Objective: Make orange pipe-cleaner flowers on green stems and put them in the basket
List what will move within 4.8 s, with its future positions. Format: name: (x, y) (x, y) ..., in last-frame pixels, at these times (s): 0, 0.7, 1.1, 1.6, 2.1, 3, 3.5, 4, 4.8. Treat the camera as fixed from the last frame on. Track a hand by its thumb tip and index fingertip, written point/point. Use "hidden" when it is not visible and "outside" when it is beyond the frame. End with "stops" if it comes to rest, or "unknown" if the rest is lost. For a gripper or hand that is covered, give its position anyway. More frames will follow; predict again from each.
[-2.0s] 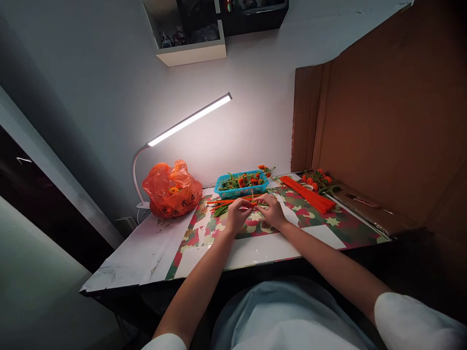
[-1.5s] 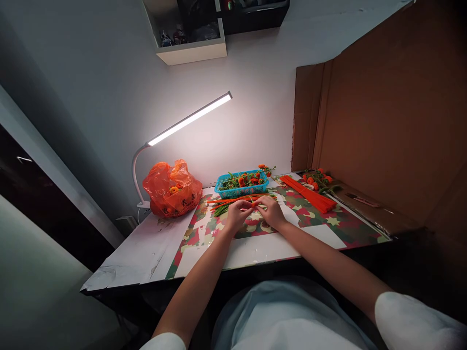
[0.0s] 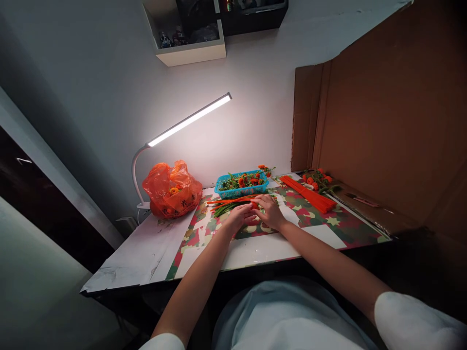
left hand: (253, 204)/(255, 205) (253, 202)/(254, 202) (251, 201)/(252, 200) (249, 199)/(252, 200) (253, 202)/(252, 197) (252, 201)/(252, 202) (256, 207)/(254, 213) (259, 209)/(257, 216) (254, 203)/(254, 201)
right hand: (253, 209)/(249, 202) (251, 209)/(249, 204) (251, 210)/(248, 203) (254, 205)/(251, 199) (254, 205)/(252, 197) (260, 196)/(258, 197) (261, 194)/(262, 203) (259, 198)/(261, 207) (257, 201)/(260, 209)

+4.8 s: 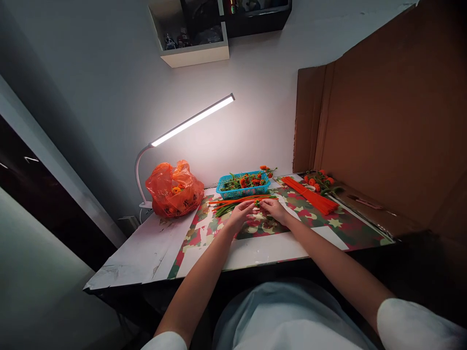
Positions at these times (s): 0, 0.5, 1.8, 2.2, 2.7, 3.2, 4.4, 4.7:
orange pipe-cleaner flower: (258, 203) (259, 206) (256, 206) (177, 184) hidden hidden hidden hidden
left hand: (256, 204)/(256, 202) (258, 207)/(257, 204) (256, 207)/(254, 204) (175, 183)/(175, 181) (185, 183)/(186, 182) (232, 203)/(234, 205) (231, 201)/(232, 203) (228, 191)/(228, 193)

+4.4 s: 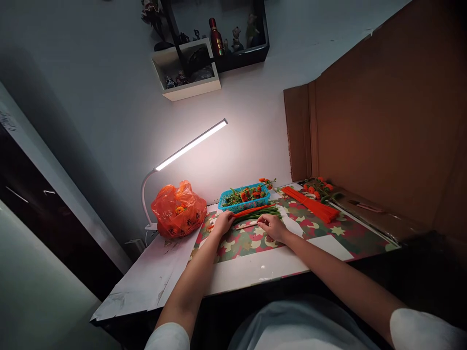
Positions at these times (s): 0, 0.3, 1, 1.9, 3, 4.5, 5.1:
orange pipe cleaner: hidden (236, 201) (247, 214) (246, 214) (250, 239) (206, 228) (222, 249)
orange pipe cleaner: hidden hidden hidden hidden (259, 224) (291, 188) (294, 225)
left hand: (234, 216)/(235, 218) (230, 206)/(231, 208) (239, 220)/(236, 222) (235, 212)/(235, 212) (253, 243)/(253, 253) (241, 210)/(244, 210) (252, 215)/(253, 218)
right hand: (260, 222)/(259, 225) (260, 222)/(259, 225) (260, 224)/(259, 226) (259, 225)/(259, 227) (264, 208)/(266, 212) (275, 186)/(277, 189) (259, 213)/(259, 217)

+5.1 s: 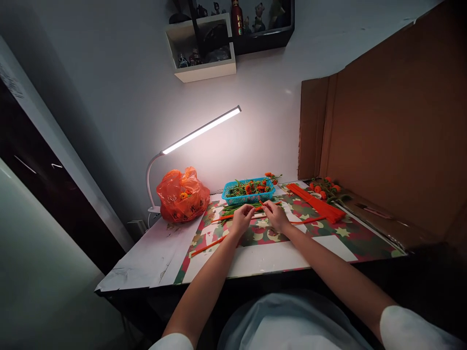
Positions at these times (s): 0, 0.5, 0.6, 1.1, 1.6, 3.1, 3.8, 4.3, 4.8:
orange pipe cleaner: (223, 238) (225, 238) (225, 238) (224, 239) (225, 233) (223, 227) (226, 224) (226, 226) (223, 227)
orange pipe cleaner: (298, 223) (297, 222) (297, 222) (297, 222) (302, 221) (292, 214) (293, 215) stops
left hand: (256, 209)/(256, 212) (258, 211)/(258, 211) (258, 212)/(258, 212) (259, 210)/(258, 213) (262, 214)/(262, 216) (258, 215)/(257, 218) stops

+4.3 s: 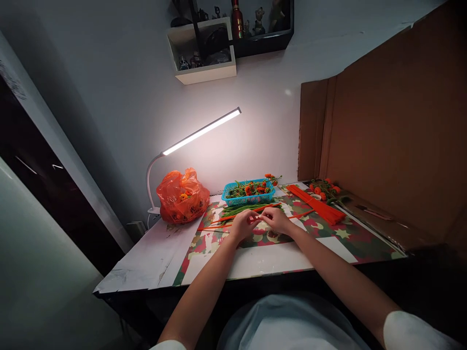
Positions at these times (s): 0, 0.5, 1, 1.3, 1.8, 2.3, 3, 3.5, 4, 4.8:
orange pipe cleaner: (225, 227) (222, 228) (222, 229) (222, 230) (222, 230) (224, 230) (224, 223) (224, 229) (223, 234) (222, 238)

